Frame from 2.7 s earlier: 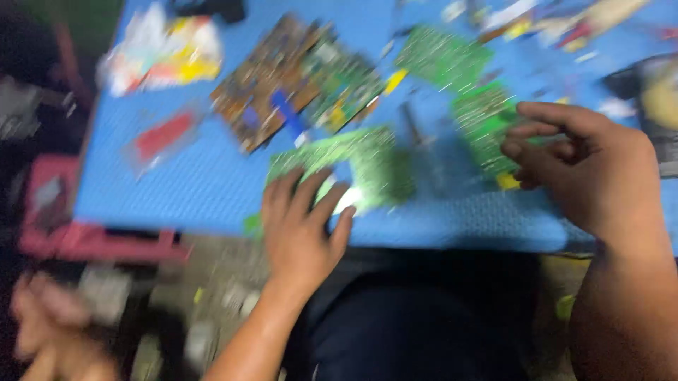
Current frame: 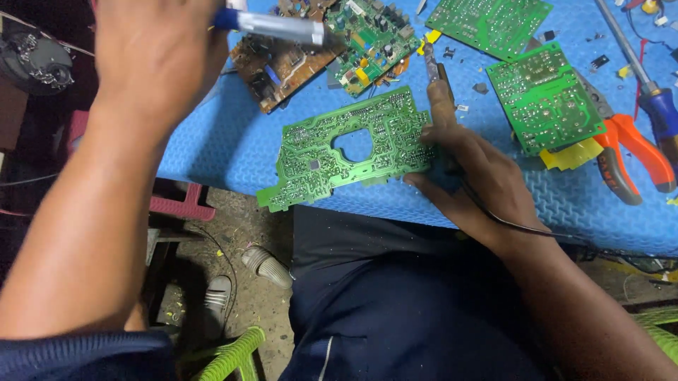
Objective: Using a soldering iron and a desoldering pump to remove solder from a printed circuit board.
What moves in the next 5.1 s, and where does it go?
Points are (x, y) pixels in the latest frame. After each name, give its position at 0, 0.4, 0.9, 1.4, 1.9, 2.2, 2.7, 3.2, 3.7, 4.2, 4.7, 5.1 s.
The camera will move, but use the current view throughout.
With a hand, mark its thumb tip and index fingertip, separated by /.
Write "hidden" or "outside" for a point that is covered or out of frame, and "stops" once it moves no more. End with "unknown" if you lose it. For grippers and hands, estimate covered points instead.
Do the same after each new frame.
green circuit board with central hole: (350, 150) (352, 139) (342, 137) (357, 85) (363, 125) (358, 157) (359, 160) (359, 160) (359, 160) (359, 160) (365, 156) (366, 157)
blue and silver desoldering pump: hidden (327, 170) (339, 188) (333, 74) (337, 147) (362, 209) (216, 129) (266, 132) (220, 127) (184, 113) (325, 146) (330, 156)
wooden-handled soldering iron: (443, 106) (440, 102) (449, 107) (487, 30) (477, 82) (458, 125) (551, 118) (534, 182) (529, 196) (505, 210) (492, 219) (484, 220)
right hand: (411, 183)/(426, 139) (412, 180)/(429, 136) (428, 162)/(449, 129) (454, 74)/(495, 30) (451, 120)/(480, 126) (445, 180)/(453, 153) (590, 193)/(555, 133) (560, 205)/(539, 166) (530, 205)/(523, 172) (503, 216)/(503, 194) (487, 230)/(488, 200) (470, 234)/(474, 205)

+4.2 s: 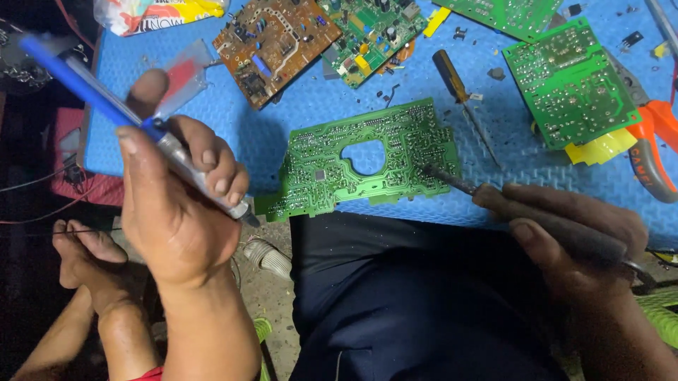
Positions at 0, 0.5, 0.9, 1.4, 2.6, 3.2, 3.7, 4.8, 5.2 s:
green circuit board with central hole: (363, 161) (367, 157) (368, 157) (365, 159) (380, 160) stops
blue and silver desoldering pump: (154, 132) (322, 155) (328, 163) (328, 166) (291, 127) (301, 103) (323, 109) (241, 90) (241, 100)
wooden-handled soldering iron: (521, 213) (508, 223) (500, 229) (504, 218) (504, 212) (518, 204) (519, 205) (510, 210) (510, 213)
left hand: (131, 138)/(158, 86) (372, 183)/(338, 98) (377, 195)/(346, 122) (375, 195)/(341, 124) (315, 130)/(322, 108) (274, 91)/(282, 54) (304, 94)/(308, 65) (172, 53)/(246, 108) (186, 69)/(234, 75)
right hand: (520, 221)/(519, 195) (502, 235)/(503, 202) (485, 244)/(490, 212) (496, 225)/(489, 204) (496, 225)/(495, 192) (505, 217)/(502, 185) (512, 218)/(497, 190) (503, 223)/(492, 195) (501, 227)/(491, 195)

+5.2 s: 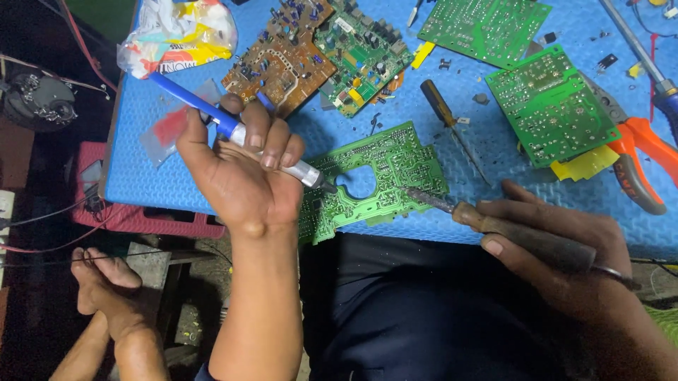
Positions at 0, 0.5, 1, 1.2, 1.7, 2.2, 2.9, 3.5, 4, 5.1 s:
blue and silver desoldering pump: (242, 134) (266, 120) (305, 108) (312, 106) (352, 106) (386, 101) (288, 105) (269, 110) (219, 133) (233, 127)
left hand: (194, 111)/(235, 114) (244, 101)/(252, 68) (291, 89)/(287, 51) (303, 90)/(294, 50) (354, 97)/(343, 49) (399, 97)/(396, 40) (269, 91)/(294, 49) (237, 96)/(273, 60) (114, 108)/(232, 157) (181, 106)/(229, 103)

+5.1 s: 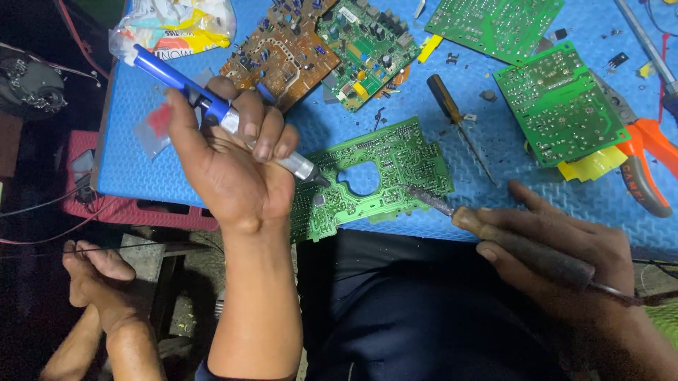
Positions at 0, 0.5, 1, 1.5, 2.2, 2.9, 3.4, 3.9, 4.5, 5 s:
blue and silver desoldering pump: (231, 120) (269, 95) (316, 96) (366, 99) (409, 96) (247, 119) (239, 121) (239, 125) (284, 103) (345, 106)
left hand: (176, 96)/(227, 94) (258, 81)/(246, 37) (311, 81)/(328, 52) (373, 91)/(388, 57) (416, 101)/(442, 72) (153, 91)/(257, 143) (159, 92)/(248, 146) (206, 106)/(245, 132) (273, 98)/(295, 77) (357, 100)/(352, 51)
right hand: (487, 246)/(482, 219) (493, 247)/(484, 221) (491, 247)/(484, 218) (487, 249)/(483, 216) (490, 247)/(491, 217) (493, 251)/(484, 221) (485, 254)/(482, 221) (478, 260)/(486, 227) stops

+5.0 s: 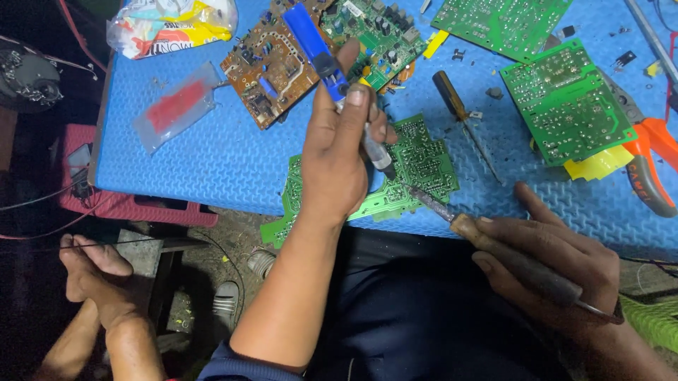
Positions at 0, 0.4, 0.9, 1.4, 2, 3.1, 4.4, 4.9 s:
blue and silver desoldering pump: (345, 102) (360, 99) (373, 96) (425, 97) (324, 115) (319, 185) (217, 157) (299, 112)
wooden-handled soldering iron: (493, 243) (492, 244) (492, 244) (493, 244) (519, 233) (499, 237) stops
left hand: (358, 95)/(353, 46) (367, 97)/(373, 49) (386, 94)/(396, 48) (431, 109)/(460, 76) (366, 125)/(354, 98) (366, 217)/(336, 147) (148, 133)/(231, 181) (302, 96)/(306, 84)
right hand: (478, 257)/(484, 226) (480, 258)/(488, 226) (484, 260)/(488, 228) (480, 256)/(480, 229) (514, 239)/(515, 214) (494, 242)/(494, 217) (479, 248)/(472, 220) (483, 250)/(476, 226)

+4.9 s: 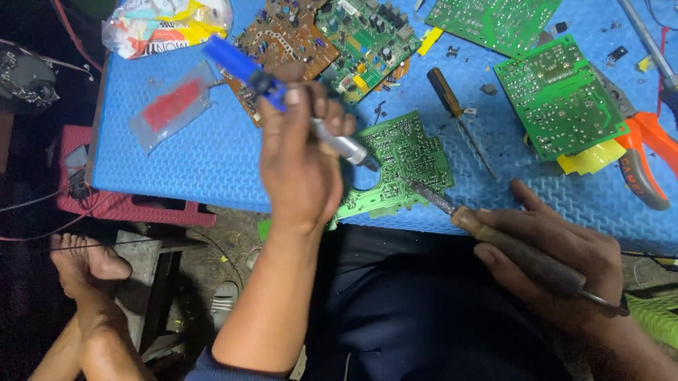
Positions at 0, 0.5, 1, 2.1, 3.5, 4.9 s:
blue and silver desoldering pump: (297, 110) (348, 111) (359, 108) (227, 103) (300, 107) (354, 107)
left hand: (299, 94)/(304, 82) (352, 100)/(363, 68) (372, 106)/(386, 66) (167, 91)/(236, 68) (285, 88)/(296, 68) (368, 105)/(371, 63)

